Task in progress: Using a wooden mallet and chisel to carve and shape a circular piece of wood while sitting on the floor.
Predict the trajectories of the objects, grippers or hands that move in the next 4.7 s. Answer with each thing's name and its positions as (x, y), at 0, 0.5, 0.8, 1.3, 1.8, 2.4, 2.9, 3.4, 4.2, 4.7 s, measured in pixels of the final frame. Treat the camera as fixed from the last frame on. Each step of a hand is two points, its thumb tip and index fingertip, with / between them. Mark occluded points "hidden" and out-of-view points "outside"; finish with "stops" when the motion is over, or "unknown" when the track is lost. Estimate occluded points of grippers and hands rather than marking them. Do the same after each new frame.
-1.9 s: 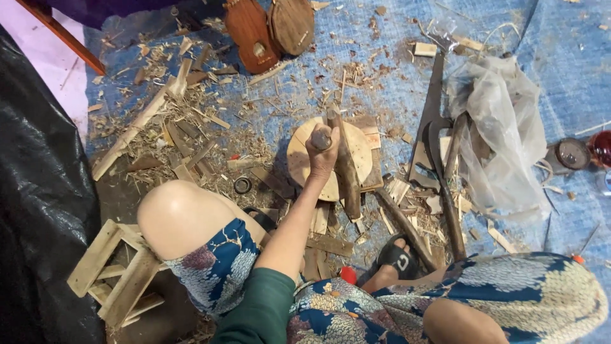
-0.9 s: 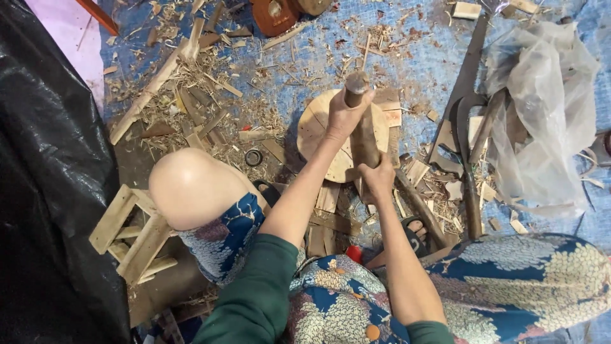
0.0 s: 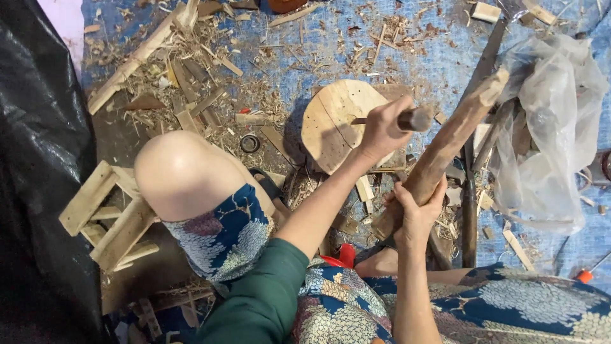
wooden-handled chisel: (393, 120) (404, 127) (403, 125) (400, 119) (400, 115) (405, 120) (403, 121) (399, 121) (399, 154) (347, 104)
wooden stick mallet: (442, 153) (501, 202) (494, 196) (440, 148) (501, 197) (490, 146) (506, 197) (474, 149) (386, 152) (380, 164)
left hand: (413, 122)/(415, 114) (437, 123)/(419, 124) (433, 119)/(421, 124) (418, 116)/(421, 111) (417, 117)/(418, 112) (420, 124)/(425, 112) (420, 119)/(419, 117) (419, 117)/(414, 114) (425, 162)/(427, 156) (368, 97)/(364, 95)
right hand: (400, 188)/(441, 168) (442, 203)/(522, 214) (437, 201)/(513, 209) (408, 191)/(461, 173) (424, 198)/(465, 186) (424, 196)/(480, 178) (444, 202)/(469, 190) (429, 195)/(476, 177) (367, 191)/(387, 175) (368, 190)/(383, 172)

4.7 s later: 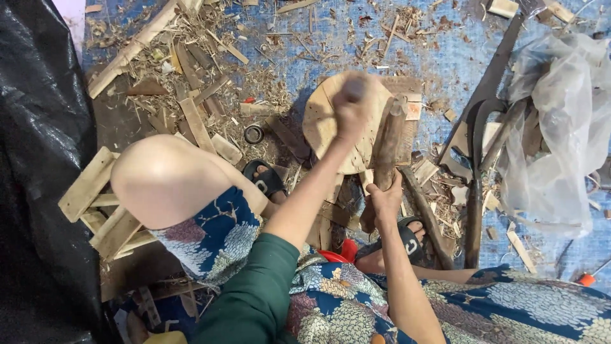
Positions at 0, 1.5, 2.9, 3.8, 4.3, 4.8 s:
wooden-handled chisel: (352, 98) (337, 96) (356, 92) (356, 101) (343, 102) (326, 112)
wooden stick mallet: (385, 161) (387, 156) (388, 58) (377, 79) (431, 101) (403, 143)
left hand: (374, 92)/(371, 89) (366, 80)/(354, 89) (376, 88)/(370, 87) (375, 101)/(373, 95) (369, 87)/(354, 96) (330, 89)/(328, 97)
right hand: (371, 187)/(388, 168) (374, 179)/(394, 161) (432, 136)/(437, 76) (420, 139)/(422, 83) (411, 144)/(442, 107) (389, 167)/(413, 145)

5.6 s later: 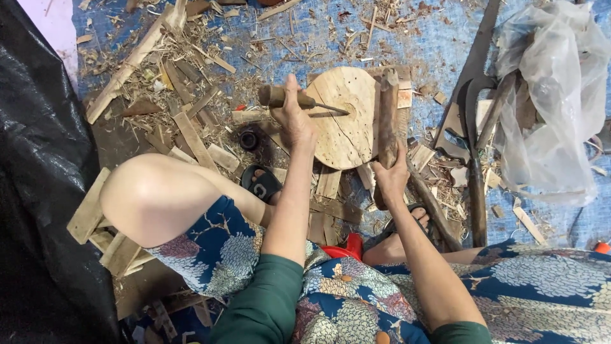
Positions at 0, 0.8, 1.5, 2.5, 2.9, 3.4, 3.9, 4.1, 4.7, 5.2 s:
wooden-handled chisel: (299, 100) (305, 105) (324, 95) (331, 100) (327, 96) (301, 105) (300, 107) (305, 105) (304, 108) (319, 101)
wooden stick mallet: (388, 134) (389, 136) (337, 80) (324, 73) (390, 59) (395, 127) stops
left hand: (288, 77)/(284, 87) (303, 79)/(301, 91) (340, 84)/(333, 78) (349, 90)/(343, 83) (337, 87)/(334, 88) (294, 83)/(295, 94) (290, 85)/(291, 96) (297, 82)/(292, 92) (296, 85)/(293, 96) (339, 84)/(329, 85)
right hand: (376, 162)/(397, 134) (378, 163)/(398, 135) (392, 104)/(357, 69) (391, 124)/(374, 68) (389, 129)/(406, 83) (385, 158)/(403, 133) (383, 158)/(399, 135) stops

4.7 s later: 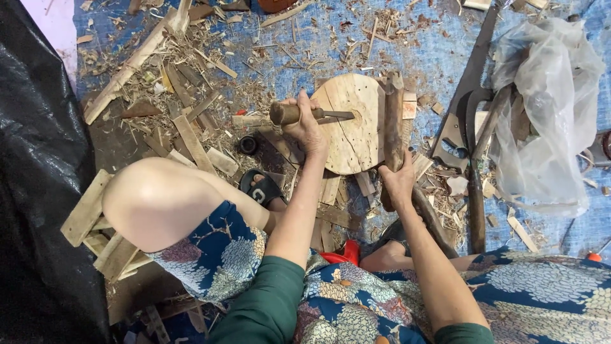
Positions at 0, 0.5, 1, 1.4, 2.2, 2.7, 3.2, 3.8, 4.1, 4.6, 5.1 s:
wooden-handled chisel: (307, 114) (322, 108) (325, 121) (325, 125) (321, 126) (323, 123) (328, 123) (325, 122) (324, 120) (328, 96) (328, 98)
left hand: (300, 91)/(296, 101) (342, 92)/(332, 92) (337, 102)/(337, 117) (341, 108)/(340, 124) (336, 108)/(337, 122) (335, 105)/(336, 122) (341, 104)/(342, 119) (336, 100)/(339, 117) (337, 98)/(338, 116) (343, 78)/(342, 95) (344, 76)/(344, 92)

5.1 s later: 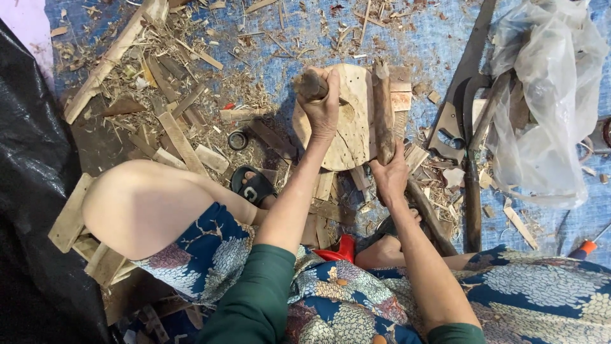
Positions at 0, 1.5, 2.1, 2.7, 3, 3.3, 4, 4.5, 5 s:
wooden-handled chisel: (318, 91) (341, 72) (346, 75) (333, 59) (325, 55) (324, 56) (320, 57) (357, 63) (364, 64)
wooden stick mallet: (384, 126) (392, 38) (379, 42) (422, 89) (394, 143) (395, 135) (406, 90) (445, 66) (391, 37)
left hand: (334, 67)/(334, 85) (356, 67)/(346, 49) (361, 69)/(350, 49) (349, 50)/(345, 51) (335, 43)/(332, 43) (335, 43)/(331, 43) (335, 42)/(328, 45) (374, 60)/(367, 45) (380, 63)/(375, 56)
right hand: (371, 162)/(387, 137) (403, 83)/(411, 23) (412, 86)/(419, 25) (396, 134)/(426, 106) (380, 169)/(397, 154) (383, 164)/(404, 143) (399, 151)/(422, 93) (425, 119)/(478, 41) (424, 116)/(424, 50)

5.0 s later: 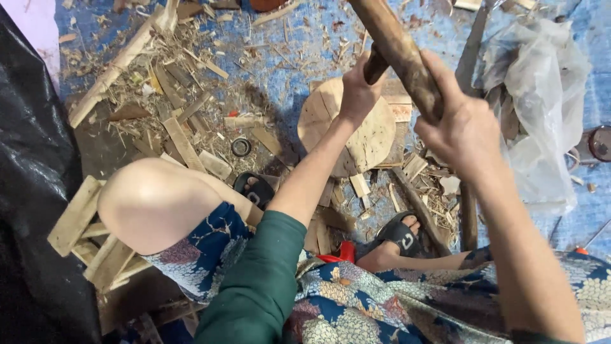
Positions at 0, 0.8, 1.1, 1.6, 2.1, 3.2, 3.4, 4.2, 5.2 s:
wooden-handled chisel: (370, 75) (369, 79) (364, 77) (316, 71) (307, 101) (335, 104) (337, 104) (346, 102) (342, 103)
wooden stick mallet: (399, 50) (480, 68) (441, 85) (396, 143) (395, 140) stops
left hand: (385, 74)/(381, 67) (383, 78)/(378, 62) (377, 76)/(373, 57) (328, 58)/(319, 55) (303, 73)/(302, 85) (352, 83)/(347, 101) (355, 84)/(349, 101) (369, 88)/(362, 97) (363, 88)/(358, 98)
right hand: (429, 123)/(430, 61) (442, 115)/(494, 51) (414, 132)/(456, 76) (380, 172)/(408, 145) (379, 166)/(407, 139) (377, 167)/(402, 142) stops

